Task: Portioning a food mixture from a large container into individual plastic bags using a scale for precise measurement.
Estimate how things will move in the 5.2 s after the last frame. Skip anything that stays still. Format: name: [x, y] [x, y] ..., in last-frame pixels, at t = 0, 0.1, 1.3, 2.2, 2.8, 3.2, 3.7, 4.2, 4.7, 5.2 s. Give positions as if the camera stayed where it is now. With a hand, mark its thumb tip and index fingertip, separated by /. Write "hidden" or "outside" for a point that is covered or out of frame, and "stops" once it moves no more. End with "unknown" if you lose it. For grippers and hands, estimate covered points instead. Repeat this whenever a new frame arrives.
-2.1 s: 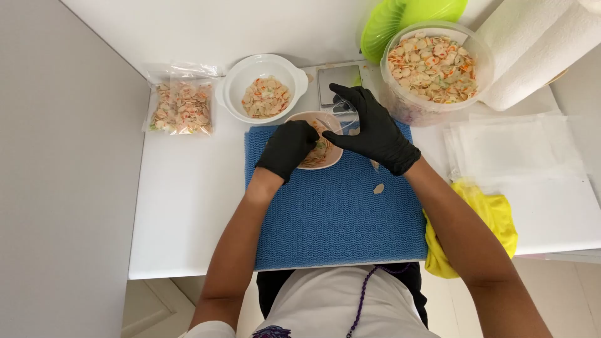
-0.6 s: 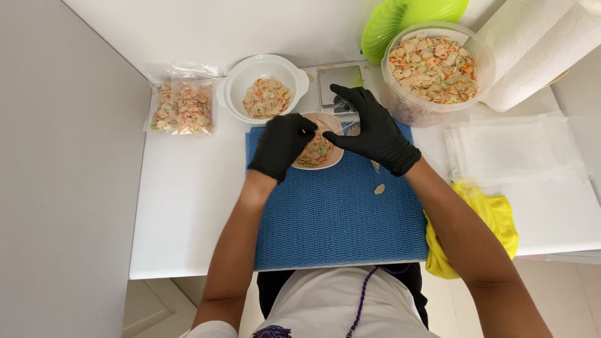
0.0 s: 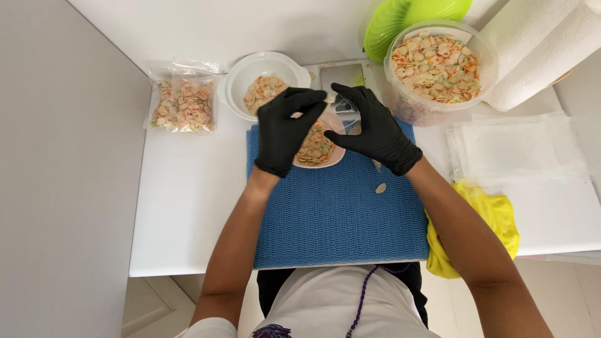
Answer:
clear zip bag of dried food slices: [351, 122] [351, 122] [355, 124] [380, 115] [363, 106] [382, 104] [385, 109] [396, 110] [361, 107] [358, 107]
left hand: [323, 102]/[324, 92] [327, 101]/[329, 92] [314, 104]/[312, 85] [374, 161]/[358, 99] [346, 143]/[324, 82] [366, 160]/[342, 88] [373, 163]/[346, 90] [312, 110]/[303, 85] [320, 159]/[312, 145] [314, 139]/[314, 136]
right hand: [326, 134]/[333, 87] [326, 136]/[334, 87] [327, 136]/[339, 81] [401, 104]/[403, 54] [410, 96]/[385, 48] [447, 76]/[411, 43] [447, 81]/[438, 30] [449, 63]/[428, 34] [335, 119]/[360, 64] [335, 120]/[355, 70]

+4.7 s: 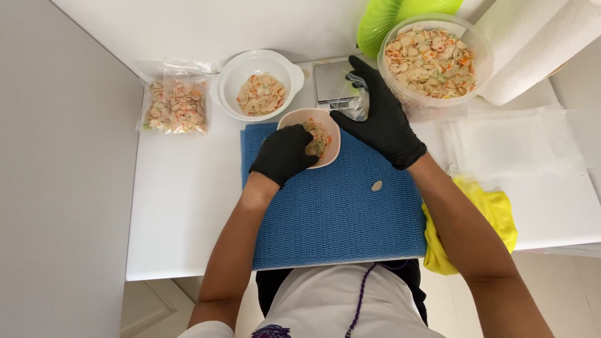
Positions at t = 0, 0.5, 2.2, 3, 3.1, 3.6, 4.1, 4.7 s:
left hand: [316, 156]/[308, 143] [309, 137]/[309, 133] [322, 145]/[316, 134] [314, 103]/[317, 98] [328, 94]/[333, 87] [308, 122]/[309, 111] [313, 120]/[317, 113] [313, 141]/[311, 126]
right hand: [329, 116]/[354, 59] [330, 117]/[348, 66] [331, 118]/[348, 68] [330, 119]/[346, 70] [330, 119]/[345, 70] [332, 118]/[348, 69] [330, 118]/[345, 70] [329, 118]/[343, 72]

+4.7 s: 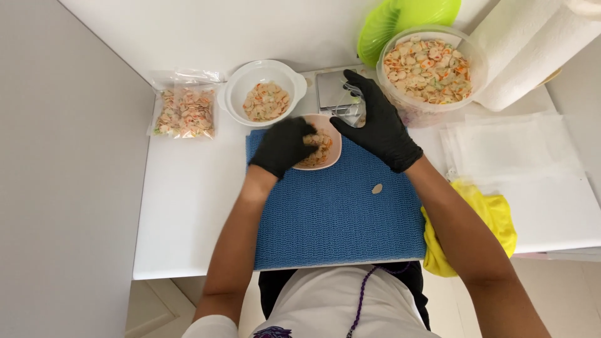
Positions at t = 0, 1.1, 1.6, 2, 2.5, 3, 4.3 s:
left hand: [315, 145]/[313, 130] [318, 152]/[318, 139] [312, 138]/[313, 131] [330, 106]/[331, 100] [319, 149]/[316, 135] [311, 137]/[313, 133] [316, 142]/[317, 135]

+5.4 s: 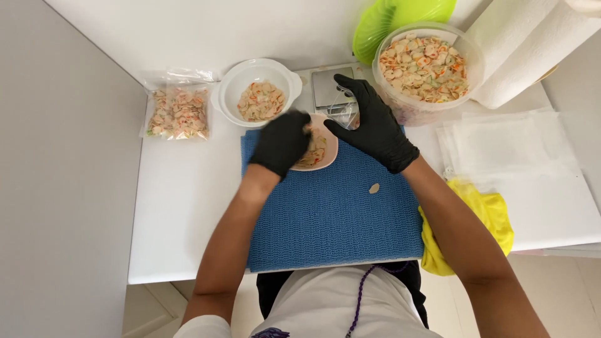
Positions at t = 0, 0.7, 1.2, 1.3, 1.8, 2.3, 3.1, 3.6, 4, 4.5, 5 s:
left hand: [310, 134]/[309, 117] [311, 138]/[311, 130] [328, 99]/[329, 90] [343, 100]/[344, 84] [311, 154]/[310, 142] [309, 127]/[310, 123] [322, 147]/[321, 127] [311, 131]/[313, 128] [336, 96]/[338, 86] [319, 151]/[318, 134] [311, 138]/[311, 135]
right hand: [324, 110]/[337, 74] [324, 108]/[337, 73] [325, 107]/[338, 73] [326, 108]/[339, 74] [321, 126]/[336, 79] [324, 117]/[340, 80] [318, 134]/[335, 83] [323, 113]/[342, 76] [320, 120]/[338, 81] [321, 128]/[338, 83] [321, 134]/[337, 83]

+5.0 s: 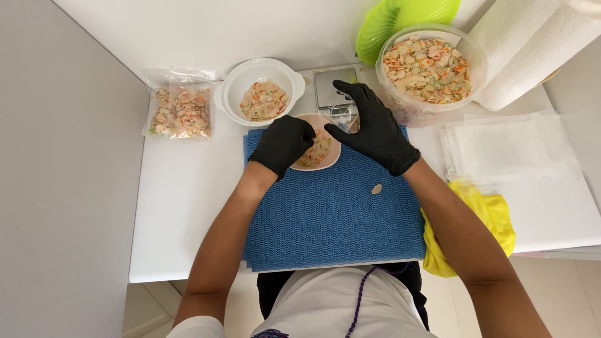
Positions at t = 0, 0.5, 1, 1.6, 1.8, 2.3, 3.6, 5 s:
left hand: [313, 139]/[312, 135] [308, 124]/[308, 122] [333, 109]/[336, 93] [318, 149]/[312, 136] [314, 145]/[310, 134] [312, 126]/[309, 121] [320, 150]/[318, 134] [309, 138]/[313, 131]
right hand: [323, 135]/[340, 84] [326, 139]/[342, 84] [323, 146]/[338, 86] [326, 129]/[344, 83] [325, 126]/[339, 82] [316, 144]/[333, 90] [338, 130]/[331, 94] [336, 141]/[334, 94]

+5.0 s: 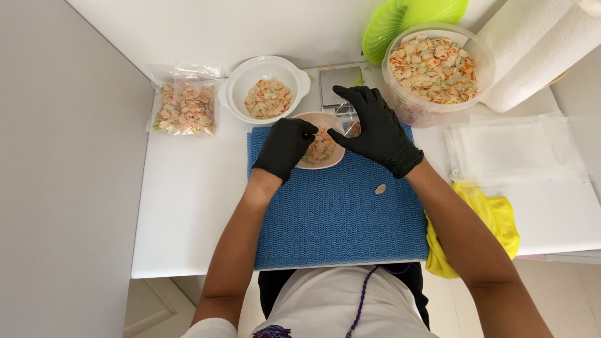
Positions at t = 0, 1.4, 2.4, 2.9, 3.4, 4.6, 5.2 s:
left hand: [313, 136]/[317, 130] [315, 151]/[319, 134] [329, 110]/[332, 100] [318, 105]/[321, 94] [324, 144]/[325, 139] [322, 145]/[324, 135] [333, 109]/[339, 99]
right hand: [341, 140]/[340, 93] [336, 145]/[340, 91] [330, 149]/[338, 92] [329, 146]/[340, 88] [326, 147]/[339, 88] [323, 135]/[338, 89] [320, 128]/[340, 89]

